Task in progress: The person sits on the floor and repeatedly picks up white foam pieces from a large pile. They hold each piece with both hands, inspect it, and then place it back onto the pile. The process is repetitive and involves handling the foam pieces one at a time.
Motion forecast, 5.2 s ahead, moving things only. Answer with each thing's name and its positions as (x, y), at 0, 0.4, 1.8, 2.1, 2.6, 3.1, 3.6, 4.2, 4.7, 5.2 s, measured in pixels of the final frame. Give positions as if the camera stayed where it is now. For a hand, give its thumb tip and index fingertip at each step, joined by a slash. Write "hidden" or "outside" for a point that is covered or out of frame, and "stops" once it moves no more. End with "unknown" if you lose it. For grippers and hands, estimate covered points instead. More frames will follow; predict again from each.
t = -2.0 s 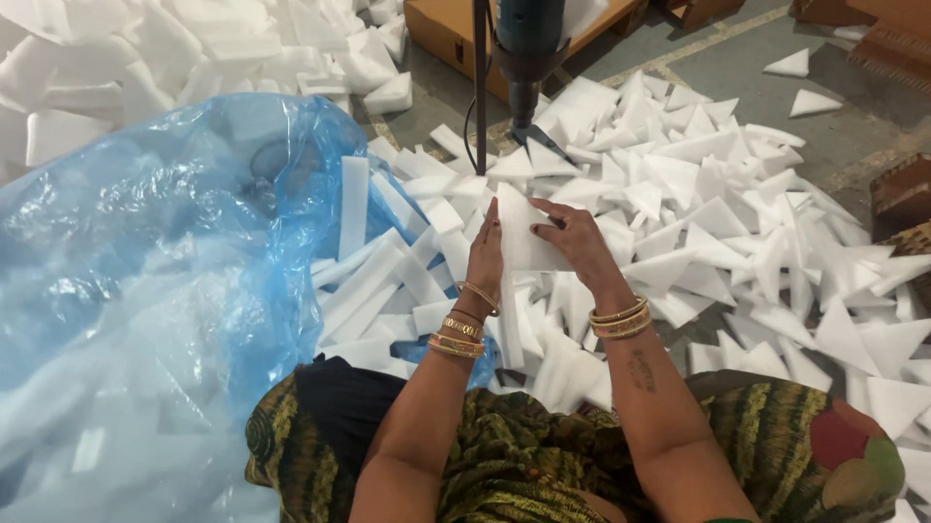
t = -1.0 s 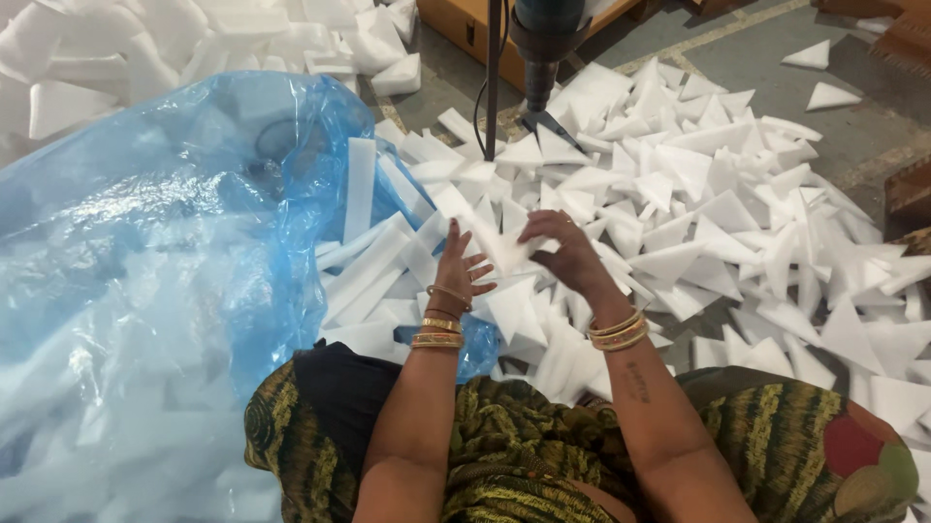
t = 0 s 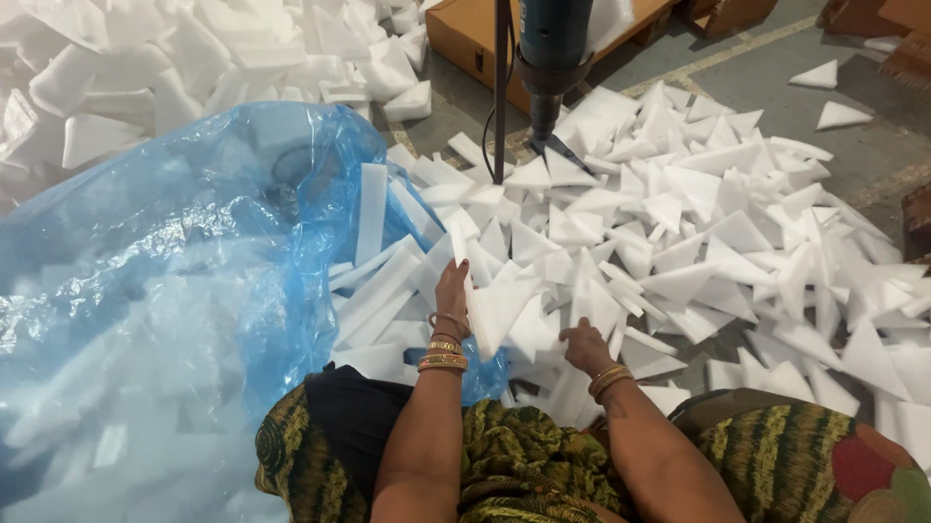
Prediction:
white foam strip with attached triangle: (483, 293) (487, 296) (483, 275) (508, 290) (506, 292) (504, 290) (504, 293) (517, 300) (529, 264) (542, 259)
white foam triangle: (591, 298) (593, 292) (538, 247) (542, 245) (526, 258) (531, 251) (533, 252) (538, 259) (549, 221) (559, 211)
left hand: (466, 262)/(465, 256) (478, 270)/(466, 264) (481, 243)/(465, 219) (509, 253)/(490, 223) (494, 249)/(488, 227) (490, 246)/(488, 228) (490, 249)/(487, 233) (504, 256)/(502, 235) (512, 210)/(517, 196) (521, 215)/(521, 185)
right hand: (570, 344)/(559, 334) (580, 329)/(571, 311) (584, 242)/(577, 224) (553, 241)/(568, 223) (543, 258)/(538, 236) (547, 252)/(541, 236) (556, 261)/(548, 254) (553, 260)/(543, 234) (559, 220)/(553, 196) (569, 202)/(558, 176)

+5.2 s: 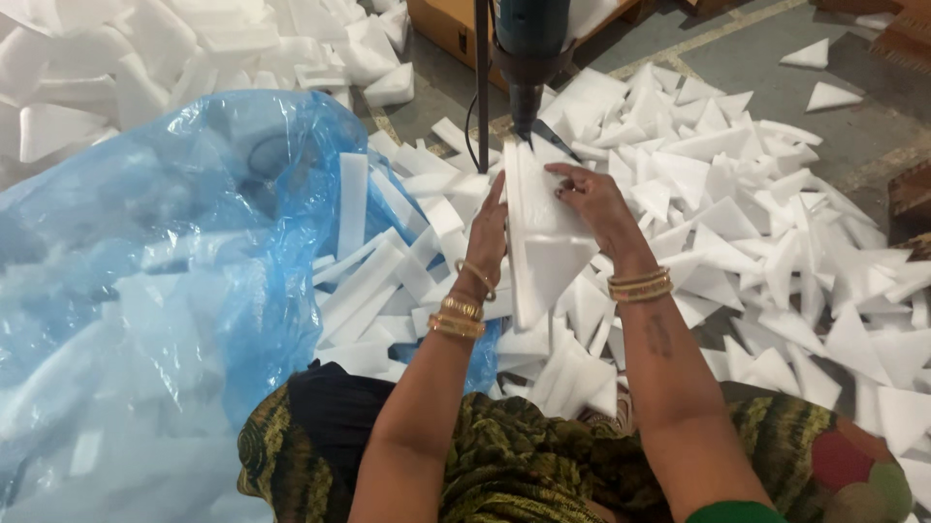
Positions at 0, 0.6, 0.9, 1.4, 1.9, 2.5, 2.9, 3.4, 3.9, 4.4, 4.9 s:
white foam strip with attached triangle: (528, 254) (518, 293) (516, 288) (513, 273) (524, 245) (525, 279) (524, 281) (518, 249) (502, 186) (513, 296) (505, 314)
white foam triangle: (545, 203) (538, 253) (537, 246) (495, 236) (543, 219) hidden hidden hidden hidden hidden hidden
left hand: (506, 209)/(506, 177) (495, 265)/(494, 221) (513, 267)/(501, 227) (495, 265)/(535, 259) (466, 254)/(468, 238) (519, 281)/(505, 232) (519, 282)/(508, 234) (510, 244)/(503, 200) (494, 172)/(486, 128) (511, 288)/(506, 236) (507, 316)/(511, 253)
right hand: (556, 196)/(544, 168) (533, 245)/(518, 208) (540, 238)/(534, 201) (573, 226)/(544, 204) (587, 202)/(595, 180) (547, 225)/(537, 212) (542, 228)/(529, 220) (537, 195)/(522, 189) (528, 128)/(509, 135) (534, 243)/(520, 219) (542, 247)/(517, 226)

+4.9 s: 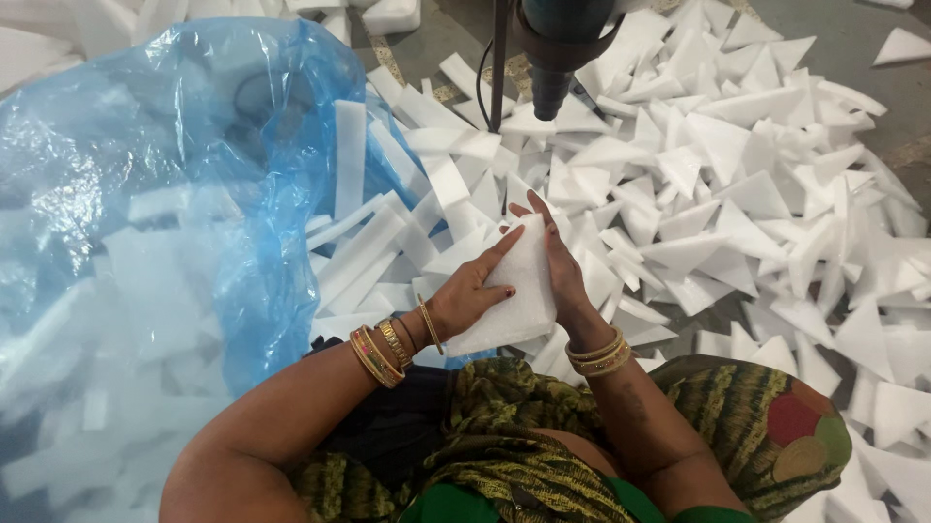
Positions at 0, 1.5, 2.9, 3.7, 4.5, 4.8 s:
white foam strip with attached triangle: (509, 291) (477, 243) (505, 163) (518, 280) stops
left hand: (512, 293)/(521, 225) (464, 232)/(458, 177) (504, 160)/(499, 94) (516, 284)/(519, 219) (518, 289)/(536, 220) (518, 286)/(536, 213)
right hand: (555, 223)/(530, 193) (547, 237)/(545, 191) (568, 101)/(536, 89) (549, 226)/(530, 199) (580, 212)/(542, 216) (579, 213)/(547, 217)

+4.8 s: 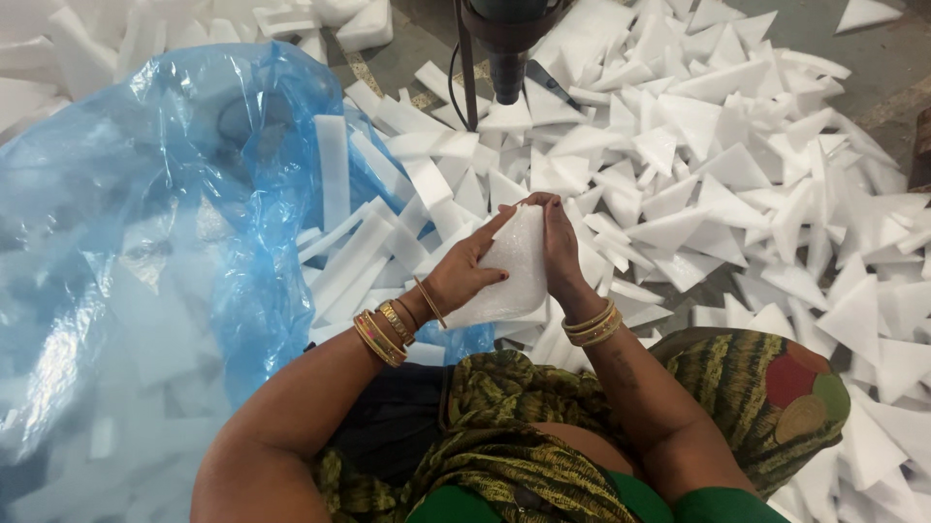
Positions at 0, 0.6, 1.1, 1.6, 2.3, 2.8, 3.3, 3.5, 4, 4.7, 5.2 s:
white foam strip with attached triangle: (509, 270) (544, 234) (545, 235) (422, 245) hidden hidden hidden hidden hidden hidden hidden
long white foam strip: (460, 282) (460, 282) (460, 282) (460, 282) (460, 282) (460, 282) (460, 282) (473, 276) (492, 272) (493, 232) (494, 201)
left hand: (504, 276)/(514, 203) (488, 263)/(490, 188) (501, 271)/(499, 180) (405, 199)/(402, 194) (365, 173)/(351, 146) (403, 190)/(387, 172) (472, 261)/(455, 244) (456, 246)/(456, 235) (487, 285)/(469, 246) (480, 236)/(486, 216) (506, 233)/(498, 184)
right hand: (557, 199)/(528, 206) (599, 176)/(578, 172) (593, 184)/(569, 186) (564, 206)/(553, 212) (552, 228)/(549, 228) (525, 326)/(514, 296) (530, 325)/(513, 287) (530, 323)/(515, 285) (533, 321)/(526, 282) (541, 230)/(549, 224) (531, 223)/(536, 211)

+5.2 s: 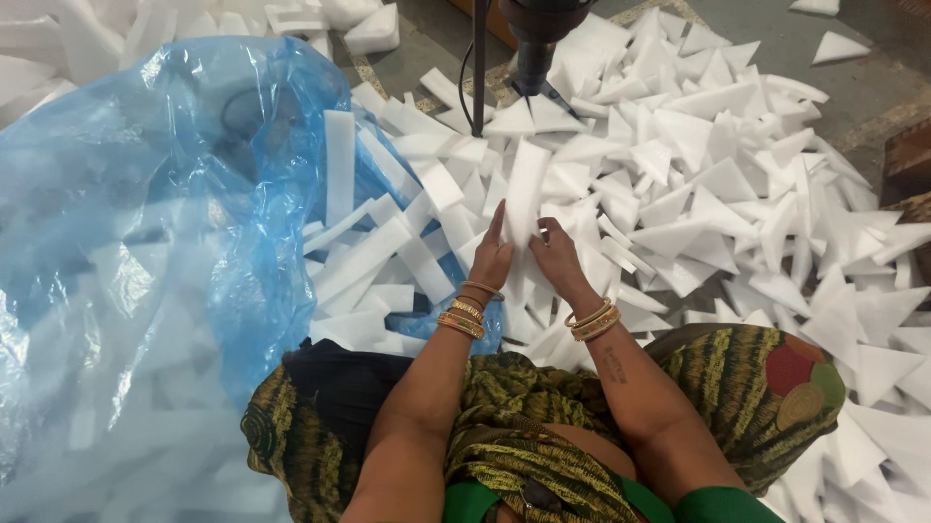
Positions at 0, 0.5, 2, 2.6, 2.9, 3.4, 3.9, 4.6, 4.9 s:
long white foam strip: (522, 203) (484, 216) (521, 221) (516, 167) (508, 225) (511, 262) (502, 264) (454, 228) (416, 233)
white foam triangle: (535, 261) (530, 227) (543, 207) (553, 155) (544, 197) (545, 218) (528, 235) (489, 245) (473, 233)
left hand: (507, 246)/(501, 198) (487, 214)/(474, 195) (503, 197)/(514, 177) (501, 131)/(519, 126) (513, 197)/(510, 165) (522, 225)/(511, 187) (510, 225)/(493, 181) (438, 205)/(454, 193) (422, 217)/(410, 185)
right hand: (532, 237)/(536, 226) (543, 222)/(545, 205) (551, 198)/(549, 166) (560, 133)/(549, 101) (554, 183)/(547, 149) (547, 205)/(542, 167) (529, 227)/(519, 177) (505, 251)/(489, 242) (506, 274)/(501, 251)

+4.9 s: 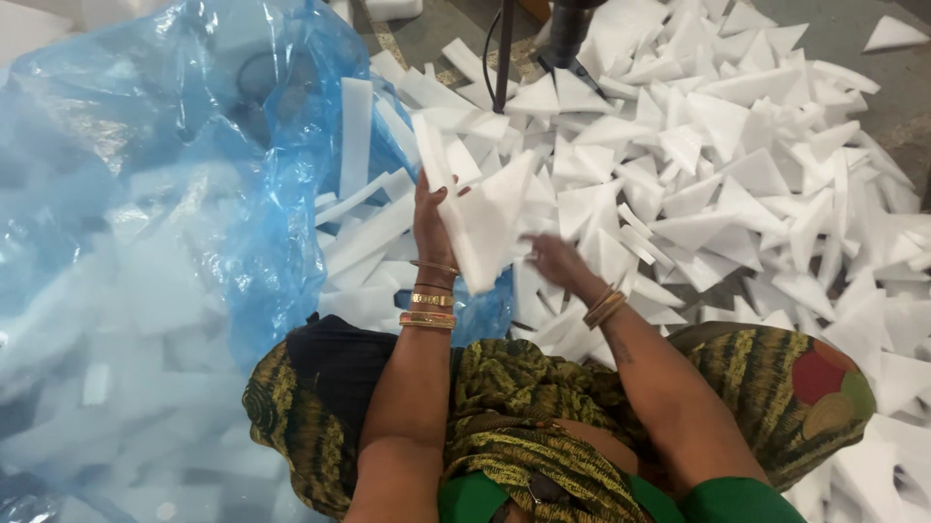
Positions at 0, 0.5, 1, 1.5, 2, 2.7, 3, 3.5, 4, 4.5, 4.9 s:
long white foam strip: (448, 203) (460, 201) (467, 209) (471, 214) (489, 224) (503, 231) (509, 237) (513, 239) (512, 239) (514, 238) (507, 230)
white foam triangle: (493, 215) (505, 226) (509, 232) (504, 233) (517, 257) (527, 272) (536, 271) (546, 275) (549, 276) (548, 273) (535, 276)
white foam triangle: hidden hidden hidden (590, 172) (543, 194) (544, 211) (550, 211) (556, 206) (553, 208) (565, 196) (549, 213)
left hand: (443, 195)/(431, 161) (457, 192)/(443, 160) (461, 193)/(453, 165) (476, 196)/(456, 171) (498, 209)/(478, 177) (505, 214)/(497, 175) (509, 218)/(504, 179) (512, 221)/(513, 182) (512, 220)/(513, 178) (513, 220)/(511, 179) (504, 215)/(499, 177)
right hand: (522, 259)/(518, 235) (530, 318)/(522, 293) (533, 300)/(540, 296) (614, 188)/(624, 173) (580, 182)/(607, 145) (563, 208)/(554, 182) (567, 205)/(560, 179) (577, 202)/(568, 176) (566, 202)/(562, 174) (587, 191)/(585, 159) (567, 207)/(554, 175)

